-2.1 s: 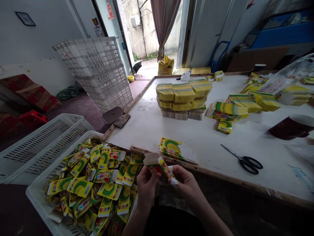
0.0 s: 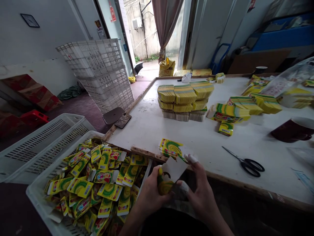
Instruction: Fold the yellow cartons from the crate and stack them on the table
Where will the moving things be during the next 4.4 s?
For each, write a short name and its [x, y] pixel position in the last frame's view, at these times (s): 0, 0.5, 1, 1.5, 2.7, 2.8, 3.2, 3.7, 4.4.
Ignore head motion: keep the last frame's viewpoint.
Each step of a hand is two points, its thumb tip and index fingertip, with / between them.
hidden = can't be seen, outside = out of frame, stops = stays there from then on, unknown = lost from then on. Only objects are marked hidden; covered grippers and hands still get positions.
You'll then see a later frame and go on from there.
yellow carton: [170, 175] [178, 184] [171, 179] [169, 181] hidden hidden hidden hidden hidden
yellow carton: hidden hidden hidden hidden [148, 174] [154, 171] [159, 167] [163, 178] [164, 181]
left hand: [174, 193]/[168, 168] [175, 198]/[176, 177] [168, 189]/[168, 171] [168, 195]/[168, 173] [141, 167]/[151, 167] unknown
right hand: [178, 180]/[182, 160] [176, 173]/[170, 162] [180, 182]/[171, 165] [176, 191]/[171, 180] [156, 194]/[158, 177] [159, 188]/[161, 174] [164, 178]/[159, 173] [168, 187]/[162, 183] [166, 183]/[160, 168]

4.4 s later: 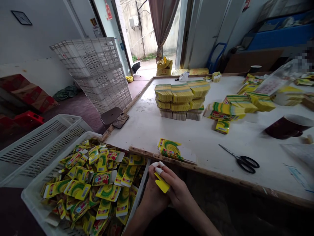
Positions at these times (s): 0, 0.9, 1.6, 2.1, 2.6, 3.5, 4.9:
yellow carton: [161, 181] [158, 180] [157, 177] [158, 180] [92, 159] stops
yellow carton: [170, 147] [170, 147] [170, 147] [170, 147] [170, 148] [154, 170] [168, 176]
left hand: [170, 188]/[161, 168] [162, 188]/[155, 167] [164, 185]/[154, 162] [166, 188]/[157, 165] [113, 164]/[119, 162] unknown
right hand: [164, 183]/[158, 167] [164, 184]/[159, 177] [166, 182]/[160, 170] [165, 187]/[159, 170] [180, 155]/[177, 146] [161, 183]/[162, 172] [175, 179]/[167, 164]

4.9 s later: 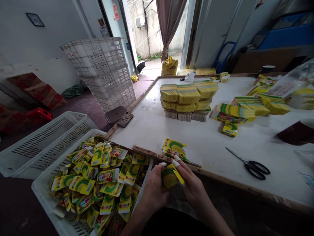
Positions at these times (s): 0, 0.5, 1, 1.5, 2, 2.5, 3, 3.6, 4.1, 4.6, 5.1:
yellow carton: [171, 176] [170, 181] [117, 152] stops
yellow carton: [175, 147] [175, 147] [173, 148] [174, 147] [147, 169] [154, 169] [165, 180] [176, 184] [169, 175] stops
left hand: [169, 187]/[166, 166] [171, 193]/[171, 172] [129, 164]/[136, 161] [148, 163]/[153, 162] [140, 164]/[153, 164] [153, 166]/[155, 164] [155, 190]/[156, 157] [175, 196]/[174, 177] [168, 186]/[165, 167] stops
right hand: [178, 179]/[170, 164] [175, 191]/[171, 182] [186, 156]/[182, 147] [186, 155]/[185, 146] [157, 193]/[159, 171] [161, 182]/[162, 174] [179, 175]/[175, 181] [172, 177]/[167, 163] [175, 178]/[167, 167] [170, 187]/[167, 163] [171, 167]/[168, 158]

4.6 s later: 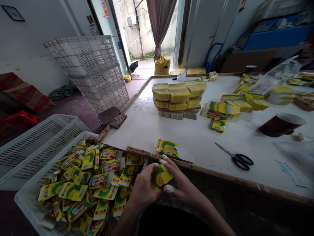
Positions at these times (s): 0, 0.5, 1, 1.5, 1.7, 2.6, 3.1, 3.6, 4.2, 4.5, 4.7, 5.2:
yellow carton: [161, 176] [161, 175] [159, 175] [132, 160] [112, 163] stops
yellow carton: [167, 147] [167, 147] [167, 147] [167, 147] [167, 148] [156, 166] [156, 165] [158, 168] [172, 181] [170, 181] [165, 180] [162, 175]
left hand: [164, 186]/[161, 166] [164, 185]/[159, 165] [162, 184]/[158, 164] [137, 169]/[135, 160] [118, 167]/[128, 163] [153, 170]/[151, 159] [152, 166]/[151, 160] [143, 163]/[147, 158] [173, 194]/[169, 170] [171, 192]/[168, 172] [170, 189]/[165, 168] [165, 186]/[161, 167]
right hand: [165, 185]/[162, 162] [166, 166]/[163, 157] [162, 172]/[158, 164] [169, 157]/[170, 147] [178, 154]/[175, 148] [160, 179]/[162, 169] [164, 176]/[165, 174] [165, 178]/[169, 177] [172, 173]/[171, 158] [170, 174]/[165, 161] [166, 183]/[161, 164] [168, 180]/[162, 171]

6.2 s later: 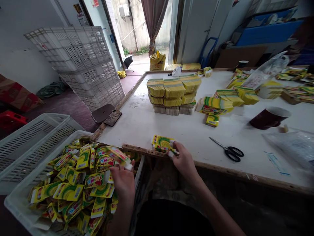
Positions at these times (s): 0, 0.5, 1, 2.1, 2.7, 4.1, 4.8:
yellow carton: [119, 157] [102, 149] stops
yellow carton: [164, 144] [158, 149] [149, 163] [168, 175] [156, 174] hidden hidden
yellow carton: hidden hidden [165, 143] [165, 143] [165, 143] [145, 168] [153, 163]
left hand: [121, 165]/[126, 157] [136, 164]/[141, 155] [149, 166]/[151, 163] [167, 188]/[164, 166] [159, 182]/[156, 164] unknown
right hand: [169, 155]/[169, 144] [167, 158]/[168, 146] [155, 173]/[156, 166] [163, 173]/[161, 156] [162, 179]/[155, 171] [149, 191]/[152, 170] [157, 172]/[160, 170]

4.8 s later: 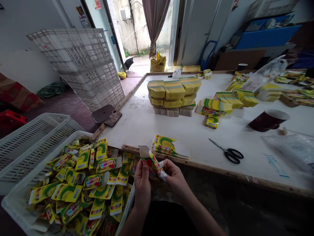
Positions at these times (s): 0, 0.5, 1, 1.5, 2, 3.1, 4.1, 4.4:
yellow carton: [153, 163] [154, 162] [153, 162] [160, 172] [170, 177] [158, 168] hidden hidden
yellow carton: [164, 144] [164, 144] [164, 144] [164, 144] [164, 144] [164, 144] [139, 168] [151, 165]
left hand: [145, 164]/[147, 157] [147, 163]/[147, 157] [147, 162]/[150, 161] [150, 183]/[147, 153] [168, 188]/[164, 162] [161, 178]/[155, 158] [132, 166]/[145, 163] [149, 169]/[148, 162]
right hand: [157, 172]/[159, 170] [160, 171]/[162, 171] [158, 173]/[164, 174] [173, 172]/[166, 177] [166, 168]/[163, 157] [160, 176]/[161, 155] [147, 192]/[151, 169] [156, 175]/[158, 167]

